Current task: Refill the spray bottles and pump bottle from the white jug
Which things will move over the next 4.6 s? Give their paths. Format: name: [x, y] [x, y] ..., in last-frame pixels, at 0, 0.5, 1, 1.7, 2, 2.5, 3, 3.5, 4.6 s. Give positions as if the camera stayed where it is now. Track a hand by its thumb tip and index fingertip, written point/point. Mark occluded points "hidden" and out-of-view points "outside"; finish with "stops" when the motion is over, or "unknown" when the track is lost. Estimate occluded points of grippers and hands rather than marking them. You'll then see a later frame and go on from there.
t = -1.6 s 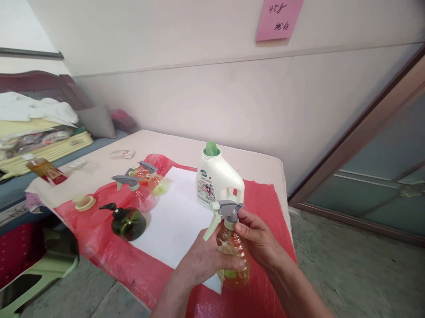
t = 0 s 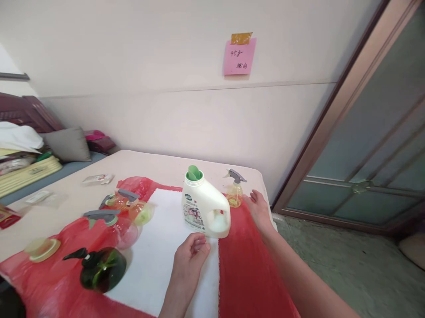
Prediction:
dark green pump bottle: [104, 269] [104, 269] [141, 269] [198, 269] [196, 262] [203, 301] [197, 284] [206, 311] [195, 269]
black pump head with dip tube: [84, 256] [84, 256] [118, 250] [169, 240] [164, 237] [181, 249] [178, 240] [184, 250] [113, 241]
left hand: [209, 241]/[207, 238] [177, 242]/[178, 236] unknown
right hand: [243, 193]/[248, 189] [240, 226]/[241, 221] [240, 227]/[240, 225] [213, 261]/[200, 247] [195, 286]/[207, 245] [226, 294]/[197, 260] [197, 308]/[194, 250] [226, 317]/[193, 268] [197, 291]/[199, 249]

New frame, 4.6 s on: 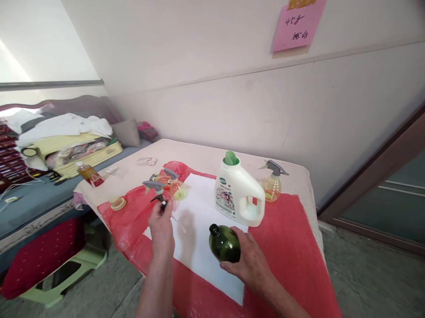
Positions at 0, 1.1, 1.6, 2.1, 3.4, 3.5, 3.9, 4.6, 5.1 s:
dark green pump bottle: [225, 244] [214, 238] stops
black pump head with dip tube: [163, 204] [184, 213] stops
white jug with green spout: [237, 192] [234, 191] [297, 208] [302, 227] [295, 230] [294, 230] stops
left hand: [169, 202]/[169, 201] [194, 205]/[195, 198] [265, 242]/[244, 215] [250, 226]/[246, 215] [233, 222]/[247, 217] [233, 222]/[247, 217] [232, 222]/[248, 216] stops
right hand: [226, 262]/[230, 229] [235, 194]/[244, 186] [273, 209]/[294, 180] unknown

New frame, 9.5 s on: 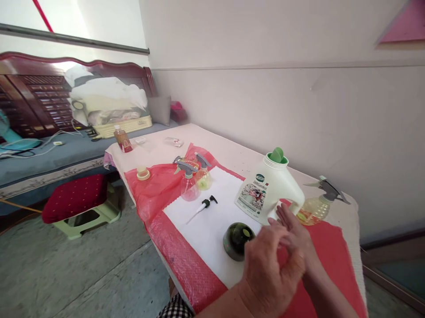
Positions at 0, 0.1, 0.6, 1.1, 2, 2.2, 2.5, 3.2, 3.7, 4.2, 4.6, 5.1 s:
dark green pump bottle: [238, 241] [238, 241] [238, 241] [238, 241] [243, 241] [254, 249] [257, 256] [255, 250] [258, 237] stops
black pump head with dip tube: [207, 203] [207, 203] [209, 202] [220, 184] [344, 246] [337, 249] [280, 244] [274, 240] [247, 210] [245, 209] [248, 209] [243, 208]
left hand: [297, 247]/[294, 229] [267, 222]/[266, 212] [207, 209]/[204, 205] [222, 198]/[218, 201] [263, 243]/[261, 225] [275, 252]/[277, 237] [280, 257]/[289, 247] [278, 258]/[275, 237] [270, 231]/[258, 210] [251, 208]/[244, 206] [253, 210]/[241, 196] [248, 207]/[231, 190]
right hand: [274, 217]/[275, 203] [280, 229]/[282, 215] [295, 248]/[288, 239] [302, 251]/[290, 243] [345, 247]/[338, 234] [333, 254]/[329, 234] [278, 247]/[270, 233] [278, 250]/[274, 222] [293, 259]/[278, 228] [295, 261]/[288, 227] [295, 257]/[288, 228] [292, 259]/[284, 227]

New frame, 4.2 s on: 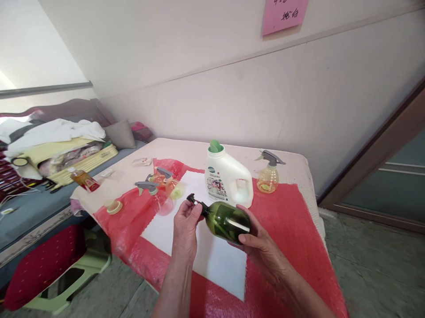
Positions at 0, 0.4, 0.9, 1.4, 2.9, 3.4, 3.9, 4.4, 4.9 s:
left hand: [200, 203]/[198, 203] [200, 205]/[193, 196] [197, 203]/[186, 193] [202, 206]/[187, 194] [199, 203]/[197, 199] [198, 203]/[196, 199] [201, 205]/[193, 198] [202, 205]/[192, 200] [201, 206]/[189, 198]

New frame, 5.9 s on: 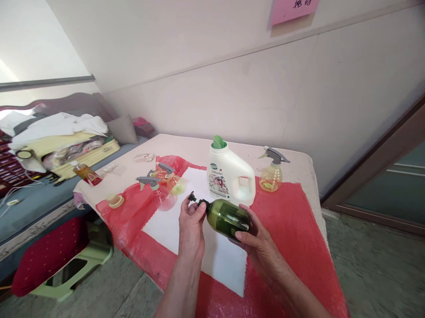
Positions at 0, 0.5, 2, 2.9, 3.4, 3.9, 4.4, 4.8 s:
dark green pump bottle: [228, 219] [230, 218] [225, 221] [223, 225] [222, 222] [222, 226] [230, 229] [228, 227]
left hand: [205, 202]/[194, 195] [205, 203]/[193, 192] [200, 200]/[192, 192] [204, 201]/[200, 193] [200, 199]/[202, 197] [202, 200]/[206, 200] [205, 201]/[212, 197] [204, 200]/[209, 200]
right hand: [238, 230]/[241, 206] [238, 230]/[242, 205] [229, 238]/[238, 211] [240, 220]/[226, 222] [225, 241]/[237, 212] [236, 232]/[234, 217] [242, 217]/[227, 218] [241, 222]/[232, 215]

